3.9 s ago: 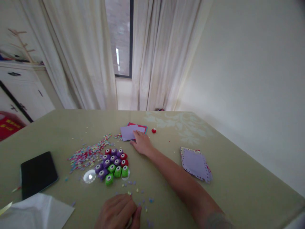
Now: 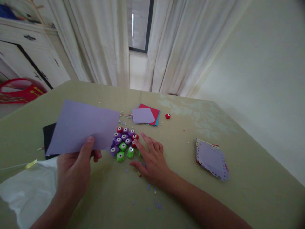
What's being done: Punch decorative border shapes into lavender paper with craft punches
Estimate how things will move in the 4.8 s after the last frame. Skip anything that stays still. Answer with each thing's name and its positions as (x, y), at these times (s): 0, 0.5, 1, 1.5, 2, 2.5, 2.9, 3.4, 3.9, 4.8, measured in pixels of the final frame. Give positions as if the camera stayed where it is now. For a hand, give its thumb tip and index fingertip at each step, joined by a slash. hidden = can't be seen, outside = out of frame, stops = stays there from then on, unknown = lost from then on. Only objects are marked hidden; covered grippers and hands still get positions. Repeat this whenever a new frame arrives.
plain lavender paper sheet: hidden hidden hidden (140, 137) (135, 147) (137, 147) (138, 150) (138, 151) (138, 153) (136, 155)
purple craft punch: (114, 151) (114, 151) (141, 154) (169, 156) (162, 157) (160, 159) (160, 161) (162, 162) (163, 162) (160, 165)
right hand: (130, 163)/(134, 140) (109, 167)/(114, 148) (108, 181)/(108, 179) (162, 159)/(165, 153) (163, 156)/(157, 153) (162, 159)/(156, 156) (158, 166)/(155, 159) (160, 166)/(157, 162) (160, 161)/(158, 162) (156, 167)/(155, 168)

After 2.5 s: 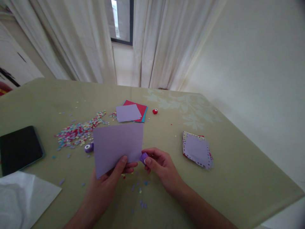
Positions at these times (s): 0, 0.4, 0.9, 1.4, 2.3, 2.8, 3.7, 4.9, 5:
plain lavender paper sheet: (118, 148) (120, 151) (119, 152) (120, 154) (119, 156) (127, 151) (125, 150) (131, 152) (131, 153)
purple craft punch: (144, 158) (143, 160) (146, 161) (146, 160) (143, 164) (142, 168) (142, 167) (163, 148) (162, 148)
left hand: (128, 157)/(128, 160) (130, 160)/(133, 166) (132, 161)/(133, 167) (132, 162)/(133, 166) (133, 163)/(132, 161) (133, 162)/(133, 169) (132, 161)/(131, 175) (134, 171)/(125, 182) (135, 171)/(125, 182)
right hand: (144, 158)/(140, 155) (140, 165)/(139, 158) (141, 166)/(141, 161) (142, 161)/(142, 161) (136, 168)/(139, 167) (133, 175)/(137, 177) (135, 171)/(133, 178) (163, 143)/(157, 150) (162, 144)/(156, 151)

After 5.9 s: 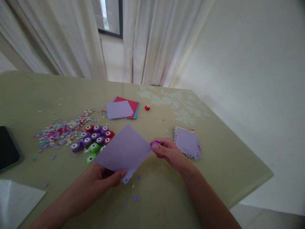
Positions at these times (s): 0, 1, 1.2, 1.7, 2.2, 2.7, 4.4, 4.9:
plain lavender paper sheet: (125, 153) (126, 151) (126, 151) (124, 149) (124, 149) (124, 149) (130, 175) (130, 176)
purple craft punch: (155, 145) (152, 152) (151, 153) (151, 151) (152, 149) (151, 150) (153, 148) (155, 149)
left hand: (126, 169)/(120, 176) (125, 162)/(116, 178) (125, 162)/(116, 178) (125, 160)/(116, 178) (126, 160)/(118, 176) (126, 161)/(117, 178) (120, 178)/(115, 183) (120, 178)/(116, 183)
right hand: (151, 146)/(150, 152) (146, 157)/(150, 161) (145, 156)/(150, 162) (145, 154)/(151, 160) (147, 151)/(153, 158) (146, 152)/(152, 159) (152, 147)/(151, 156) (153, 148)/(151, 154)

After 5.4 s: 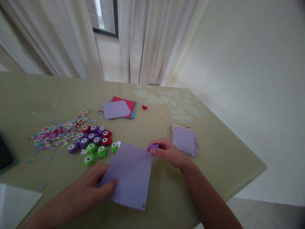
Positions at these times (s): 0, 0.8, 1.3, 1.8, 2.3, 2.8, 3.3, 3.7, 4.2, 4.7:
purple craft punch: (153, 148) (156, 156) (154, 155) (154, 155) (155, 154) (155, 154) (155, 154) (154, 154) (152, 154) (157, 143)
left hand: (117, 177)/(115, 180) (117, 175)/(116, 178) (116, 171)/(117, 169) (116, 171)/(118, 169) (122, 167)/(120, 176) (125, 165)/(117, 184) (126, 165)/(117, 184) (126, 164)/(116, 183) (126, 162)/(117, 181) (127, 166)/(125, 173)
right hand: (149, 152)/(149, 156) (150, 166)/(157, 168) (150, 160)/(157, 165) (150, 162)/(155, 164) (150, 160)/(155, 163) (150, 160)/(156, 164) (150, 160)/(156, 163) (148, 161)/(158, 163) (147, 159)/(155, 163) (157, 137)/(149, 150)

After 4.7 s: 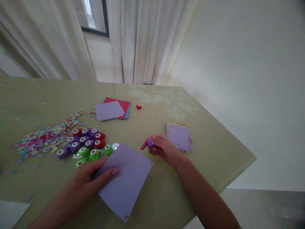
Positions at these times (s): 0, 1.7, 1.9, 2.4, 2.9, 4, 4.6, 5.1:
plain lavender paper sheet: (123, 180) hidden (116, 185) (114, 184) (112, 186) (115, 185) (115, 185) (115, 190)
purple craft punch: (150, 142) (144, 150) (143, 154) (143, 156) (143, 159) (144, 153) (143, 156) (144, 162)
right hand: (150, 136)/(143, 149) (142, 144)/(137, 156) (140, 147)/(137, 160) (135, 161)/(140, 167) (136, 171)/(143, 170) (139, 151)/(137, 160) (137, 162)/(142, 166) (136, 180)/(148, 172)

